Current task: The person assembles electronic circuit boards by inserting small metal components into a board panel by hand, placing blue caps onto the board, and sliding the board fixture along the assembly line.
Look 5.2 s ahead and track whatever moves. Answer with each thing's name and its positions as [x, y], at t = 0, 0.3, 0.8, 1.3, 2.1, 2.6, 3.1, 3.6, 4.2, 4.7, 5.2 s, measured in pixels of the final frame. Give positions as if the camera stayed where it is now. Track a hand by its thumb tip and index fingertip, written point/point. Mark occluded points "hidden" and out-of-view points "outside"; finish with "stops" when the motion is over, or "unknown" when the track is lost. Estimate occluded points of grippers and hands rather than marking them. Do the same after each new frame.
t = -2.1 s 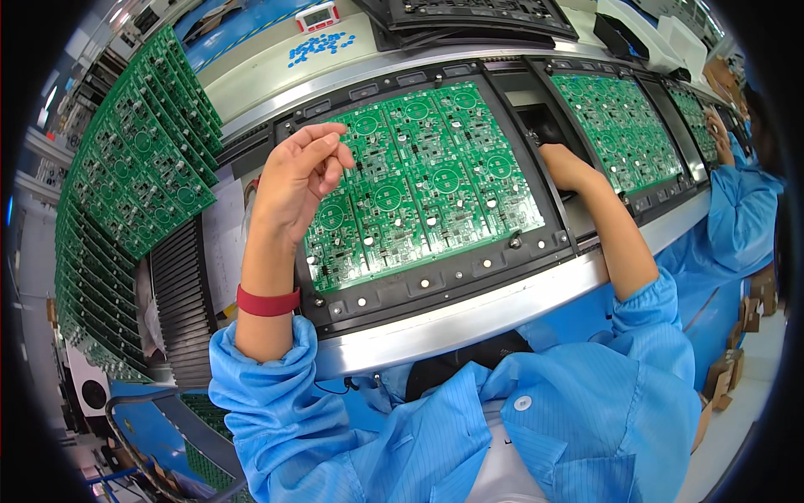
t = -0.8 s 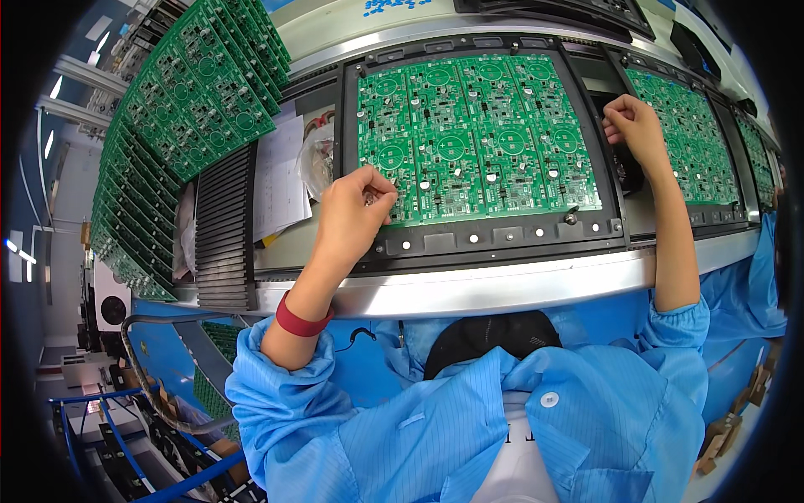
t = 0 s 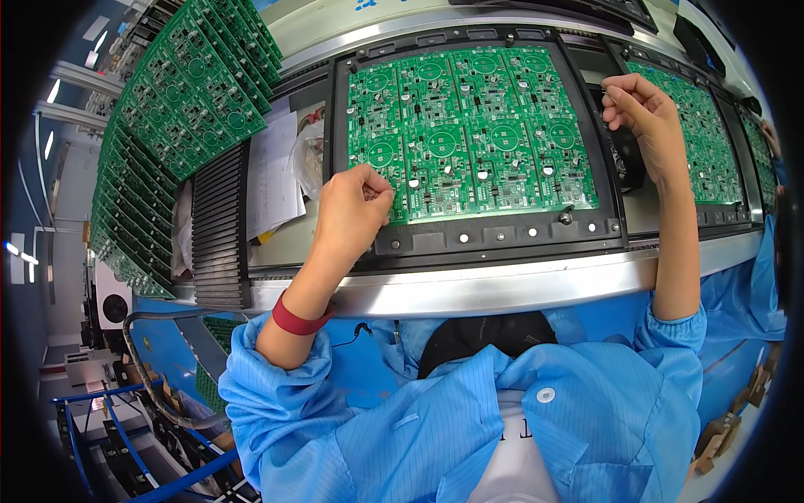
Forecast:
small metal component: [603, 92] [600, 101] [605, 156] [579, 178] hidden hidden hidden hidden hidden hidden hidden
small metal component: hidden hidden hidden [383, 190] [377, 196] [380, 207] [392, 211] [388, 212] hidden hidden hidden
small metal component: hidden hidden hidden hidden hidden hidden hidden [597, 132] [595, 167] [586, 197] [581, 188]
left hand: [383, 204]/[383, 204] [384, 202]/[383, 203] [377, 191]/[382, 184] [360, 191]/[374, 188] [366, 204]/[366, 201] [378, 213]/[379, 209] [383, 218]/[383, 218] [373, 214]/[377, 206] [363, 196]/[380, 195] [375, 197]/[388, 200] [373, 194]/[385, 199]
right hand: [614, 90]/[606, 89] [610, 102]/[603, 100] [613, 158]/[608, 154] [596, 186]/[590, 183] [610, 148]/[604, 139] [597, 154]/[598, 155] [605, 150]/[604, 147] [603, 148]/[601, 145] [605, 169]/[599, 162] [598, 205]/[594, 203] [599, 199]/[592, 197]

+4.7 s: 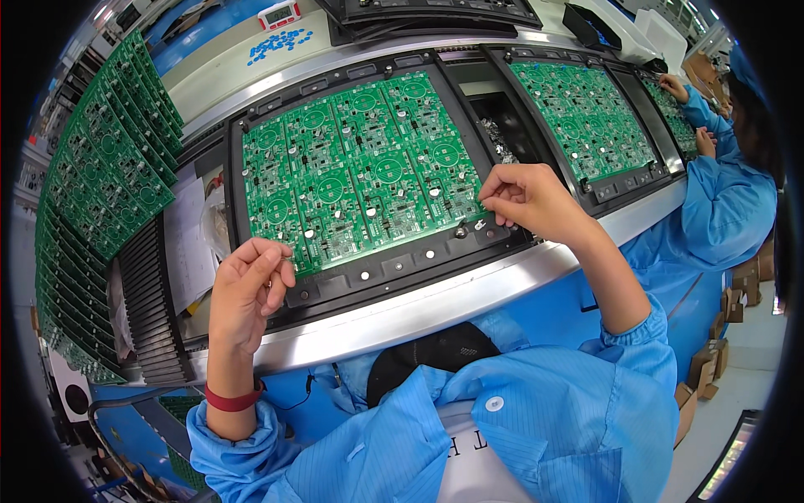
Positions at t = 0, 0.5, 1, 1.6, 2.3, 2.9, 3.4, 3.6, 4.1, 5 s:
small metal component: hidden [289, 258] [292, 252] [312, 254] hidden hidden hidden hidden [308, 261] hidden
small metal component: hidden hidden hidden hidden hidden hidden [426, 192] [421, 203] [423, 204] [412, 211]
left hand: [275, 254]/[288, 254] [273, 252]/[285, 254] [282, 260]/[283, 252] [304, 265]/[302, 255] [303, 260]/[296, 260] [303, 261]/[297, 259] [303, 263]/[298, 258] [303, 265]/[297, 261] [300, 267]/[292, 268] [329, 259]/[326, 255]
right hand: [495, 209]/[490, 209] [495, 203]/[487, 204] [500, 206]/[494, 204] [489, 206]/[481, 202] [500, 225]/[498, 221] [495, 205]/[492, 202] [441, 200]/[437, 199] [434, 207]/[430, 203] [442, 207]/[434, 204] [431, 209]/[424, 211]

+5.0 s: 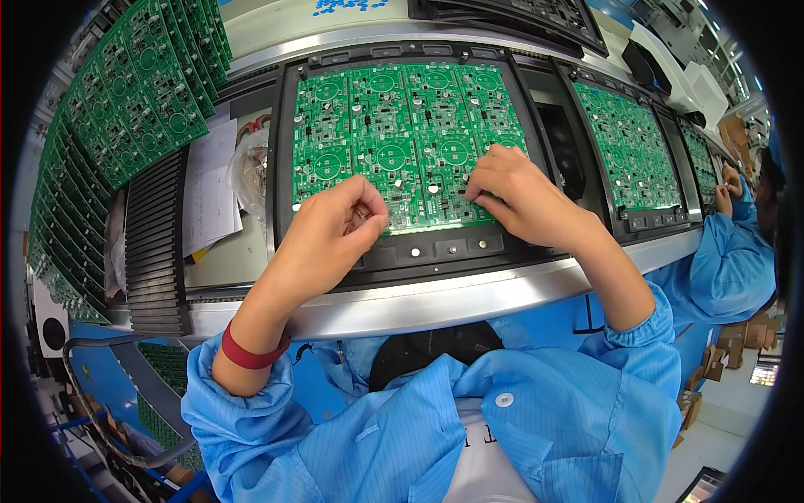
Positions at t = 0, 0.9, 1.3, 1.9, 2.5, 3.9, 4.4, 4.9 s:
small metal component: hidden hidden hidden hidden hidden [544, 137] [555, 133] [488, 211]
left hand: [381, 228]/[378, 223] [395, 204]/[398, 204] [388, 210]/[392, 206] [392, 209]/[397, 203] [377, 212]/[391, 202] [368, 185]/[384, 179] [392, 179]/[397, 178] [394, 192]/[393, 196]
right hand: [486, 201]/[481, 200] [533, 168]/[532, 168] [545, 162]/[542, 162] [541, 166]/[535, 164] [545, 157]/[542, 159] [544, 147]/[545, 148] [561, 138]/[556, 136] [505, 213]/[500, 211]

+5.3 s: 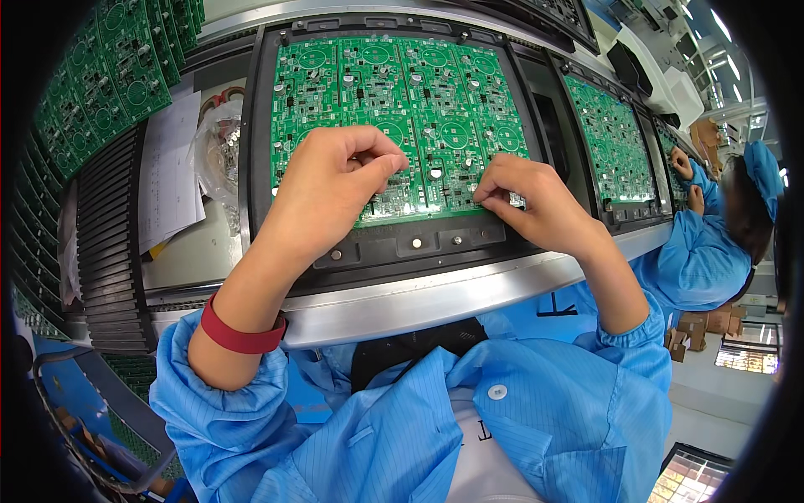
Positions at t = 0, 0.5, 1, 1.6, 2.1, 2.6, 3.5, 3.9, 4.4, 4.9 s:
black fixture with green circuit board panel: [413, 123] [413, 123] [413, 123] [413, 123] [413, 123] [413, 123] [413, 123] [413, 123] [401, 129] [393, 129]
small metal component: hidden [421, 177] [437, 185] [423, 202] [409, 207] hidden hidden hidden hidden hidden
left hand: [393, 170]/[400, 165] [409, 184]/[424, 141] [423, 195]/[446, 140] [387, 172]/[405, 162] [377, 159]/[393, 147] [389, 210]/[403, 202] [340, 129]/[374, 112] [193, 137]/[213, 122] [207, 153]/[219, 147] [239, 124]/[239, 129]
right hand: [495, 204]/[490, 200] [501, 190]/[494, 183] [446, 190]/[437, 180] [444, 204]/[435, 200] [428, 209]/[416, 203] [528, 200]/[517, 188] [507, 212]/[495, 200] [558, 97]/[541, 87] [527, 93]/[511, 95] [518, 100]/[513, 95]

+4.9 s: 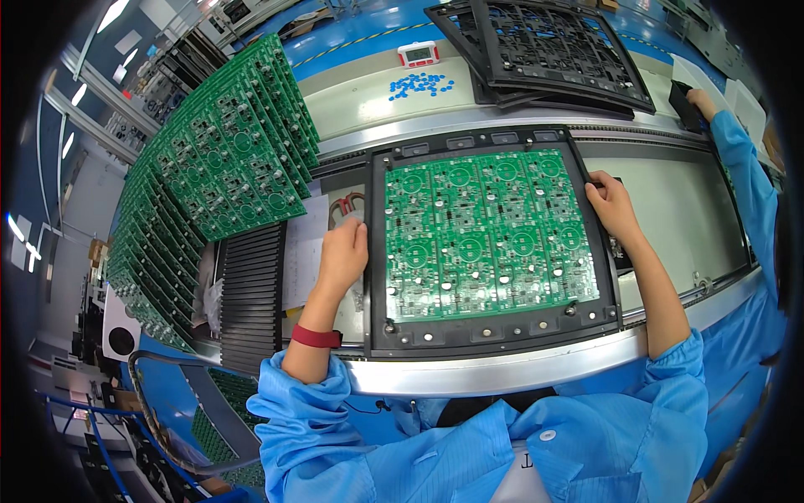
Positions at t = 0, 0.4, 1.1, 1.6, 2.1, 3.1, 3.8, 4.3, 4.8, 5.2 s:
black fixture with green circuit board panel: [487, 231] [503, 236] [495, 241] stops
left hand: [363, 231]/[364, 234] [366, 151]/[373, 160] [374, 105]/[376, 106] [362, 138]/[365, 139] [353, 156]/[355, 154] [351, 159]/[354, 154] [379, 164]/[383, 156] [351, 160]/[353, 154] stops

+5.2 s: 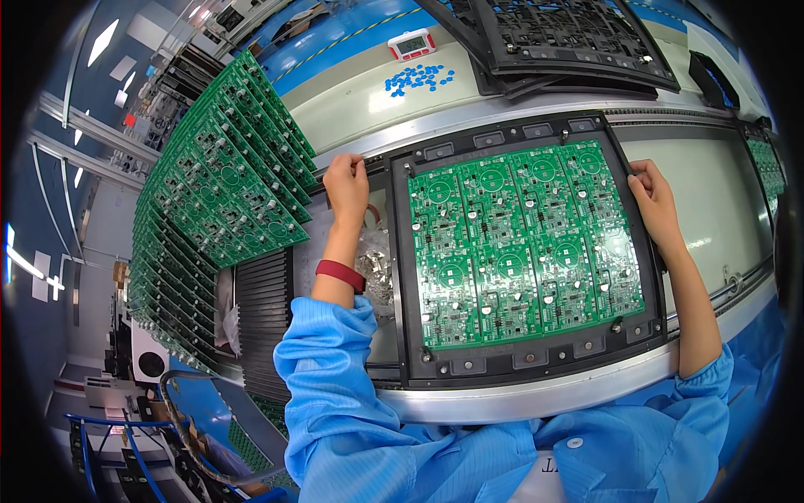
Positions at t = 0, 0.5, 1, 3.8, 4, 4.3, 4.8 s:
small blue cap: hidden hidden [431, 187] hidden [444, 173] hidden hidden
left hand: [358, 168]/[360, 164] [359, 166]/[362, 161] [424, 190]/[434, 177] [441, 173]/[442, 172] [437, 170]/[436, 167] [437, 176]/[433, 176] [440, 176]/[436, 177]
right hand: [633, 183]/[629, 172] [631, 182]/[627, 172] [617, 177]/[608, 170] [633, 173]/[623, 172] [636, 171]/[626, 171] [634, 171]/[624, 170] [630, 174]/[620, 173]

